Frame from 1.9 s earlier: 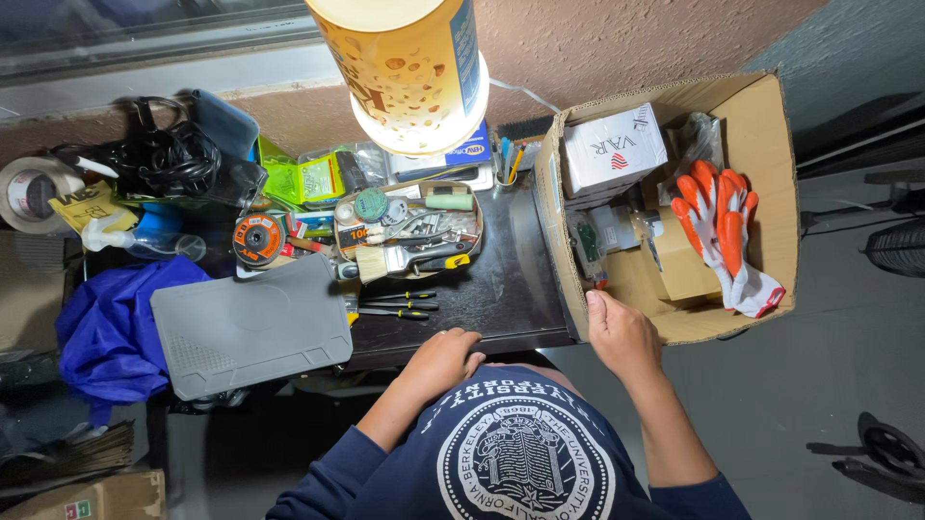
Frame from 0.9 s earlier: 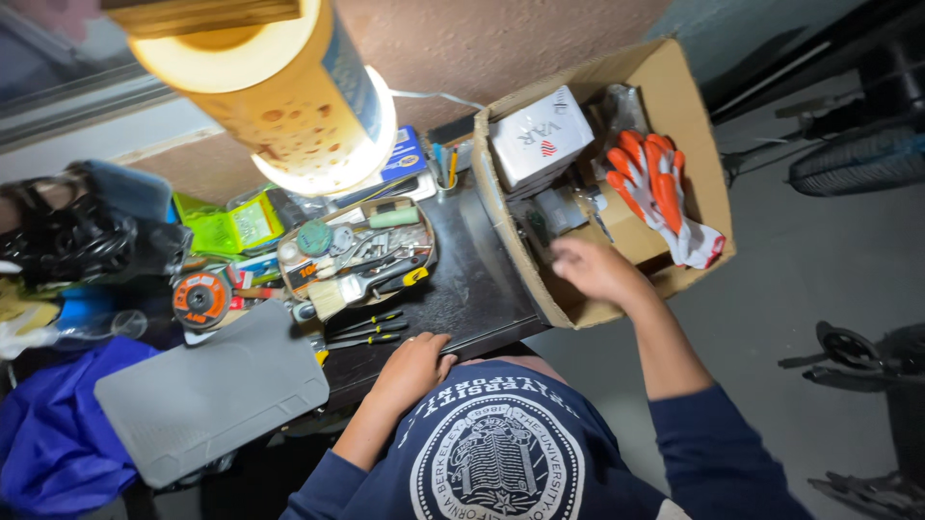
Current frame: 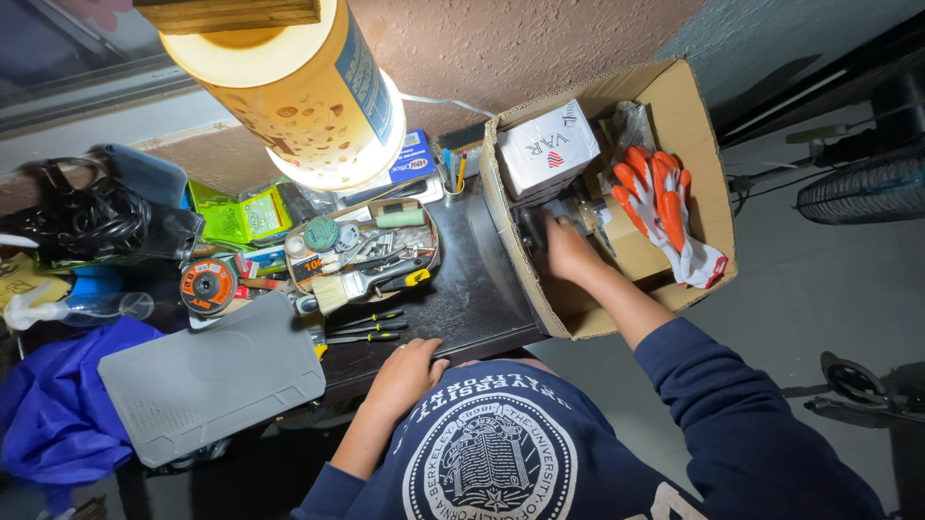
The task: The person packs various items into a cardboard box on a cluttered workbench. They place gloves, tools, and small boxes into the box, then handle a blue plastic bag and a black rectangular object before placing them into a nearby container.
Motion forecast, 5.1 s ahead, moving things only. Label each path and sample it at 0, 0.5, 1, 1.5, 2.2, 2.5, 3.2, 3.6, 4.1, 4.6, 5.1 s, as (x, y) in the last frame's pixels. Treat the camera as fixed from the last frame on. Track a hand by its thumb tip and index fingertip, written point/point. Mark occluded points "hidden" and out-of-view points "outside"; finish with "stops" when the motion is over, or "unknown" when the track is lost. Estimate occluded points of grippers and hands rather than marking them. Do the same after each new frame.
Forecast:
white and green packaged electrical socket: (532, 231) (560, 237) (571, 243) (607, 246) (644, 130) (654, 139) stops
small translucent plastic case: (564, 218) (564, 218) (564, 218) (564, 218) (564, 218) (564, 218) (564, 218) (566, 213) (567, 211) (564, 205) (554, 235)
left hand: (443, 361)/(440, 343) (442, 363)/(438, 345) (460, 352)/(462, 329) (479, 352)/(481, 331) (474, 357)/(469, 339) (472, 355)/(466, 338) (466, 355)/(460, 337) stops
right hand: (545, 257)/(548, 225) (568, 240)/(563, 215) (589, 246)/(590, 221) (623, 249)/(627, 223) (630, 173)/(641, 144) (625, 186)/(616, 173) (562, 269)/(552, 267) (571, 257)/(559, 259) (565, 240)/(558, 199) (553, 227)/(542, 207) (579, 259)/(554, 221)

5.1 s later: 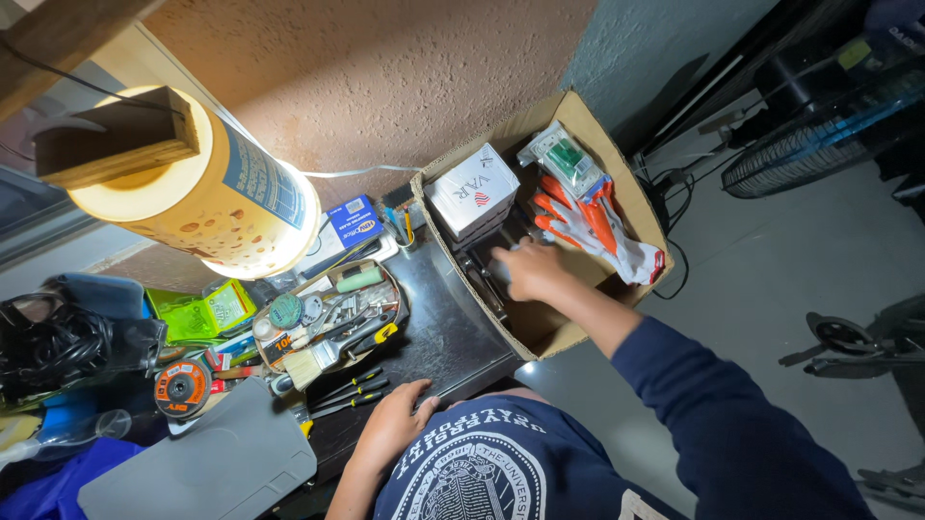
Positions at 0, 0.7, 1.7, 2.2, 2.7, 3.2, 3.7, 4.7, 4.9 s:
small translucent plastic case: (502, 266) (477, 172) stops
packaged metal angle square: (483, 287) (483, 287) (483, 272) (524, 288) (426, 360) (417, 341) (433, 348) stops
metal T-handle wrench: hidden hidden hidden (532, 291) (437, 365) (416, 361) (401, 358) stops
left hand: (438, 398)/(430, 382) (448, 396)/(441, 379) (437, 403)/(430, 387) (425, 412)/(422, 395) (418, 415)/(418, 396) (395, 437)/(394, 418) (286, 393)/(290, 388) (267, 359)/(260, 344) (266, 357)/(258, 344)
right hand: (527, 283)/(497, 253) (488, 202)/(504, 164) (484, 286)/(482, 272) (519, 298)/(520, 293) (420, 387)/(421, 358) (410, 359)/(420, 308) (406, 340)/(418, 301) (386, 289)/(389, 282) (388, 289)/(388, 284)

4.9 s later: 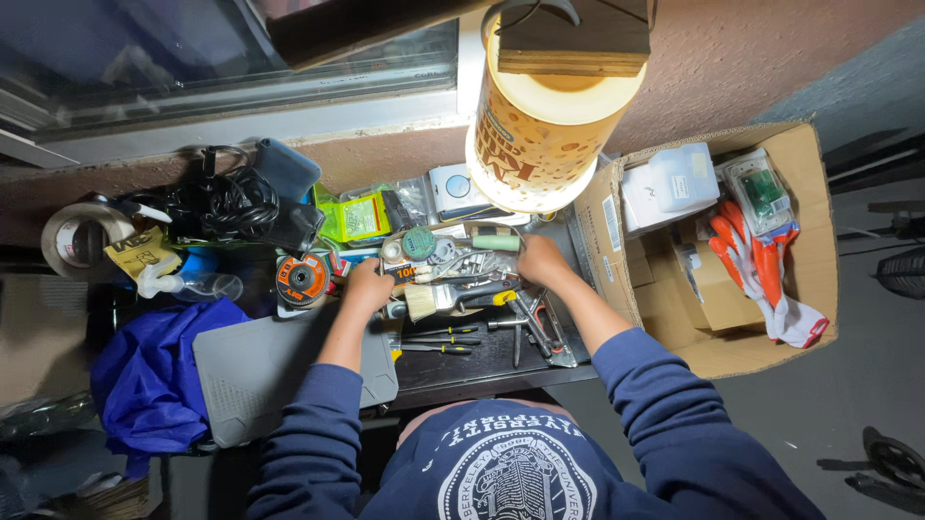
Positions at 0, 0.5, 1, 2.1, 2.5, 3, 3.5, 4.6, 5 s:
small cardboard tray full of tools: (452, 266) (450, 264) (446, 267) (456, 291) (544, 328) (736, 284) (749, 283) (746, 297) (707, 326)
left hand: (386, 279)/(376, 264) (404, 343)/(401, 336) (446, 309)/(453, 315) (419, 335)/(429, 344) (489, 348)/(500, 374) (651, 288)/(634, 323) (673, 286)/(655, 302) (677, 296)/(666, 317) (620, 330)/(610, 354)
right hand: (521, 256)/(517, 251) (485, 212)/(480, 205) (469, 222)/(470, 225) (505, 256)/(500, 254) (602, 311)/(599, 311) (829, 305)/(801, 276) (831, 315)/(808, 299) (814, 313)/(828, 333) (800, 340)/(822, 372)

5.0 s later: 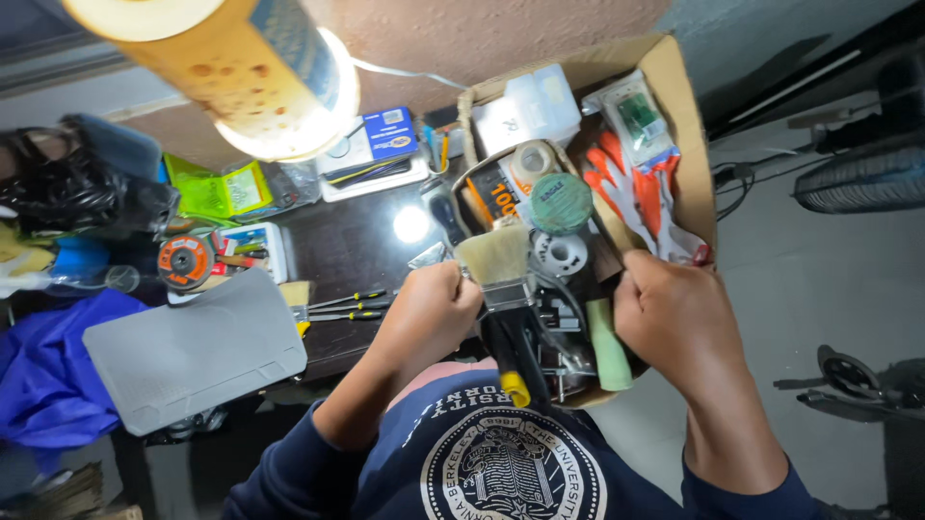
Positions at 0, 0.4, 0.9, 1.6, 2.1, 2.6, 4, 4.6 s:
orange and white work gloves: (645, 199) (645, 199) (645, 199) (645, 199) (645, 199) (645, 199) (619, 155) (623, 163)
small cardboard tray full of tools: (538, 272) (370, 279) (350, 265) (362, 280) (366, 267) (357, 263) stops
left hand: (461, 284)/(456, 310) (318, 303)/(329, 316) (307, 288)/(319, 301) (309, 288)/(316, 297) (315, 271)/(319, 282) (311, 291)/(304, 283) (455, 317)/(458, 306) (431, 316)/(436, 302)
right hand: (632, 276)/(648, 306) (434, 269)/(434, 269) (398, 247)/(396, 243) (409, 278)/(412, 272) (408, 272)/(412, 265) (469, 302)/(462, 282) (619, 179)/(634, 119) (623, 178)/(633, 133)

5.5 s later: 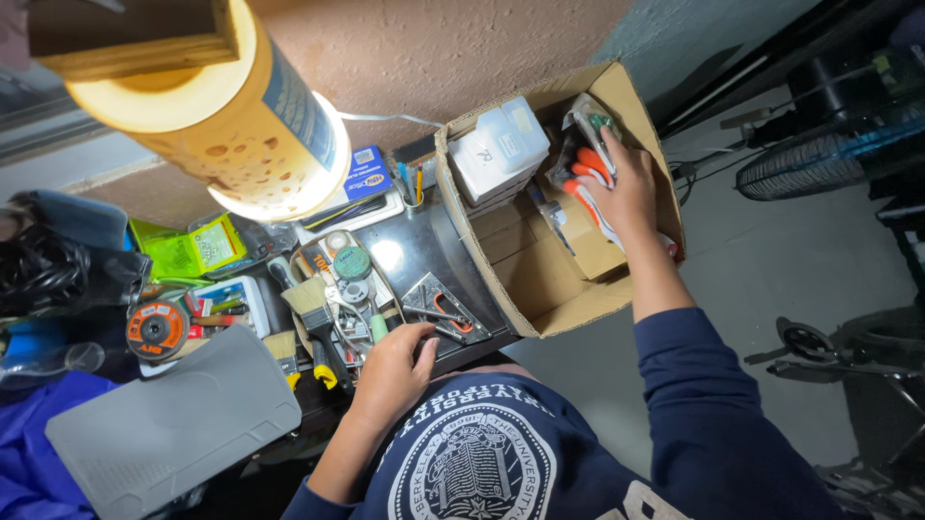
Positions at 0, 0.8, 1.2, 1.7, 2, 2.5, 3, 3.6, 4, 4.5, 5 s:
white and green packaged electrical socket: (593, 124) (419, 242) (411, 233) stops
orange and white work gloves: (596, 188) (467, 323) (415, 274) (429, 282) stops
flat yellow carded pack: hidden (625, 224) (625, 224) (626, 203) (616, 201) (611, 209) (612, 225) (440, 251) (456, 264) stops
clear plastic bag of parts: (567, 156) (567, 156) (567, 156) (567, 156) (567, 156) (567, 156) (567, 156) (567, 156) (567, 156) (575, 142) (583, 145)
left hand: (435, 341)/(437, 327) (406, 346)/(411, 334) (433, 351)/(436, 338) (476, 334)/(478, 322) (474, 336)/(477, 329) (457, 338)/(459, 330) (436, 331)/(438, 317) (405, 339)/(407, 329) (425, 334)/(428, 323) (472, 331)/(473, 325) (449, 330)/(450, 323)
right hand: (577, 184)/(609, 126) (448, 287)/(438, 244) (415, 294)/(420, 263) (630, 209)/(628, 204) (618, 223)/(620, 219) (629, 225)/(622, 216) (644, 232)/(658, 214) (444, 267)/(432, 238) (470, 269)/(465, 253) (552, 178)/(594, 124) (591, 177)/(598, 151)

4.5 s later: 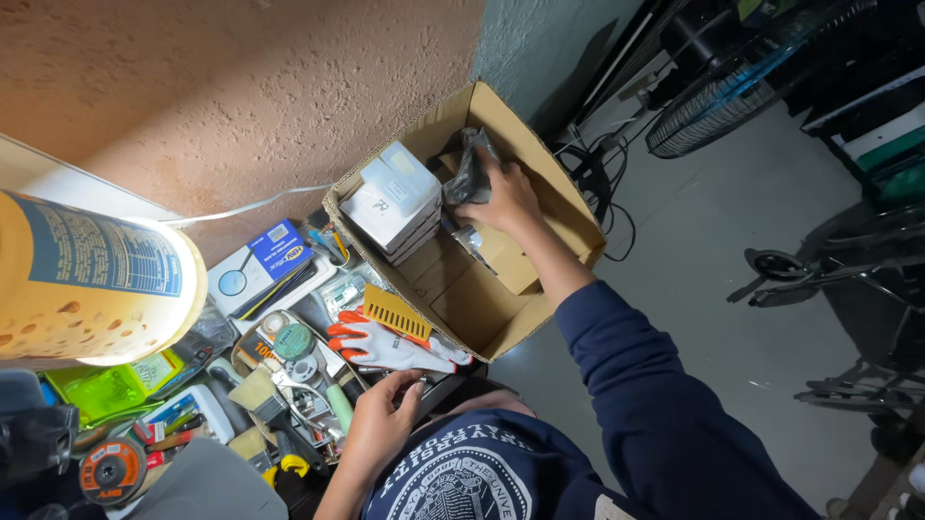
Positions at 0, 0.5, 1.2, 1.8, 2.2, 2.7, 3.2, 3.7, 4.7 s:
small cardboard tray full of tools: (298, 378) (298, 378) (298, 378) (298, 378) (298, 378) (298, 378) (298, 378) (298, 378) (316, 380)
clear plastic bag of parts: (471, 169) (478, 170) (367, 315) (387, 311) stops
long brown cardboard carton: (506, 254) (506, 254) (506, 254) (506, 254) (492, 221) (526, 208) (367, 375) outside outside
left hand: (420, 384)/(423, 376) (397, 390)/(400, 381) (375, 389)/(372, 378) (477, 313)/(473, 296) (474, 211)/(458, 244) (503, 184)/(470, 196) (340, 423)/(302, 383) outside (257, 409)/(252, 412)
right hand: (459, 210)/(483, 148) (492, 200)/(493, 172) (391, 343)/(379, 322) (512, 226)/(516, 206) (491, 196)/(516, 214) (523, 197)/(541, 187) (379, 393)/(375, 348) outside (352, 360)/(352, 351)

